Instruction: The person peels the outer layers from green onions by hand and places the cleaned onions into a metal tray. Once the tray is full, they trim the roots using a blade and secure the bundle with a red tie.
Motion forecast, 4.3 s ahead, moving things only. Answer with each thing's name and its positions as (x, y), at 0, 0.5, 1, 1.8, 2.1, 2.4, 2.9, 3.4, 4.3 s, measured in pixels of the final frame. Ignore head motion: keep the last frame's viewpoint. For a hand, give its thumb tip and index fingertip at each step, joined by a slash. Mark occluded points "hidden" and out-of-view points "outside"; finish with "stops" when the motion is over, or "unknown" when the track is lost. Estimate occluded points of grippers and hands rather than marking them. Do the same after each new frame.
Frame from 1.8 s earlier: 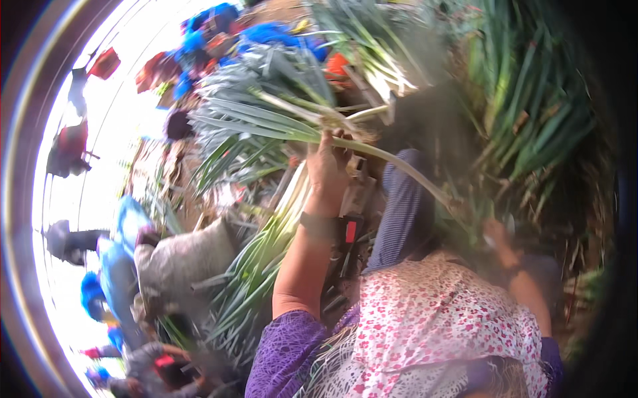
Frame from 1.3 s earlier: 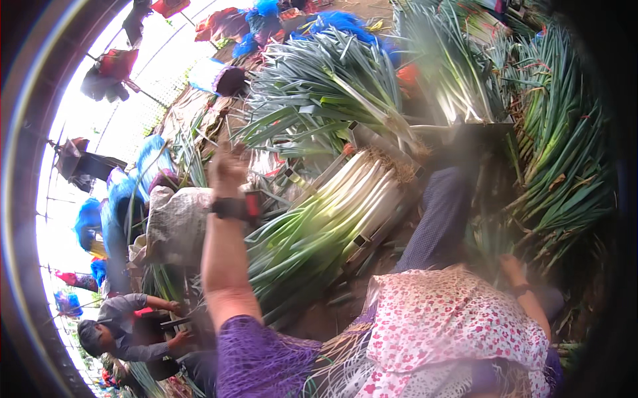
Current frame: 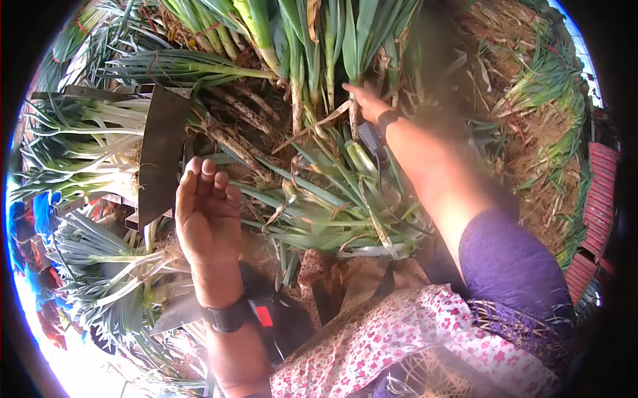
green onion: (354, 76) (352, 179) (300, 204) (244, 232) (247, 229) (243, 231) (207, 285) (256, 340) (136, 315)
left hand: (186, 177)/(196, 162) (296, 179)/(311, 140) (298, 239)/(290, 189) (199, 253)/(228, 188) (221, 235)/(226, 182) (215, 199)/(208, 176) (178, 297)/(196, 254) (257, 371)/(251, 345) (104, 326)/(113, 330)
right hand: (343, 86)/(349, 86) (373, 197)/(332, 196) (348, 210)/(336, 214) (272, 262)/(260, 231) (273, 250)/(268, 219) (267, 270)/(255, 245) (445, 184)/(456, 167) (317, 332)/(311, 319) (441, 317)/(438, 307)

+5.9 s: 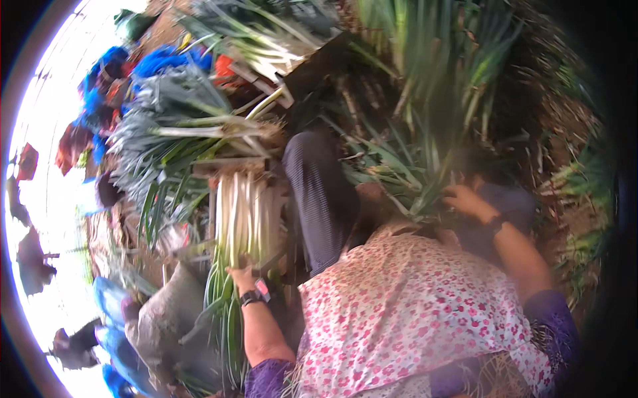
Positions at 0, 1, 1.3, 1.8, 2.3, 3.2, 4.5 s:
green onion: hidden (432, 93) (434, 90) (450, 88) (397, 67) (389, 79) (343, 78)
left hand: (231, 262)/(228, 262) (365, 71)/(373, 72) (368, 68)/(375, 68) (428, 78)/(428, 69) (386, 41)/(401, 47) (370, 45)/(389, 54) (300, 32)/(341, 43)
right hand: (443, 202)/(441, 193) (435, 107)/(440, 111) (425, 89)/(430, 99) (455, 95)/(436, 100) (451, 153)/(446, 152) (446, 120)/(438, 117) (401, 125)/(392, 127)

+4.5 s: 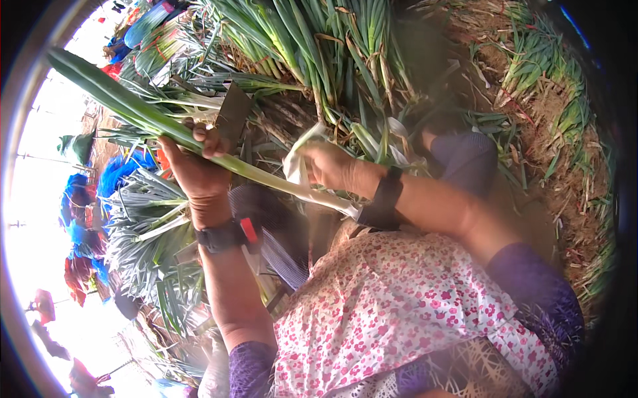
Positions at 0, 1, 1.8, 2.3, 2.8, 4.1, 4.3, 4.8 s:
green onion: (206, 151) (163, 185) (203, 191) (171, 198) (189, 337) (240, 322) hidden hidden
left hand: (160, 137)/(189, 126) (135, 175)/(142, 175) (177, 180)/(183, 181) (144, 198)/(149, 200) (194, 345)/(189, 348) (246, 326)/(237, 328) (252, 329)/(247, 327) (120, 260)/(128, 238)
right hand: (297, 144)/(290, 151) (413, 187)/(404, 155) (363, 215)/(361, 217) (318, 195)/(302, 171) (383, 154)/(382, 154) (398, 192)/(399, 189) (381, 188)/(382, 186) (344, 131)/(347, 135)

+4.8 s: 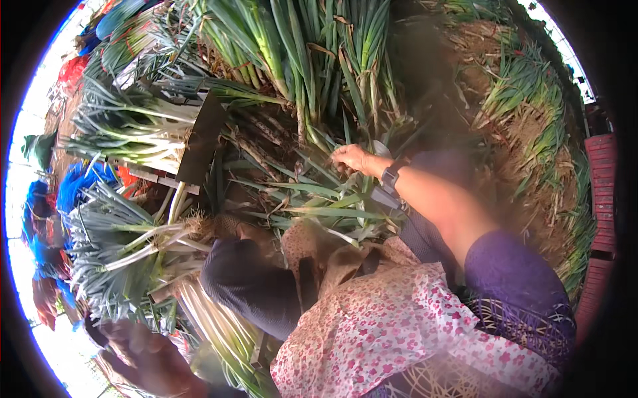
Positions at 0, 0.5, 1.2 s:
left hand: (109, 348)/(111, 325) (200, 137)/(211, 128) (239, 131)/(247, 126)
right hand: (330, 157)/(332, 161) (308, 143)/(315, 137) (322, 133)/(325, 135)

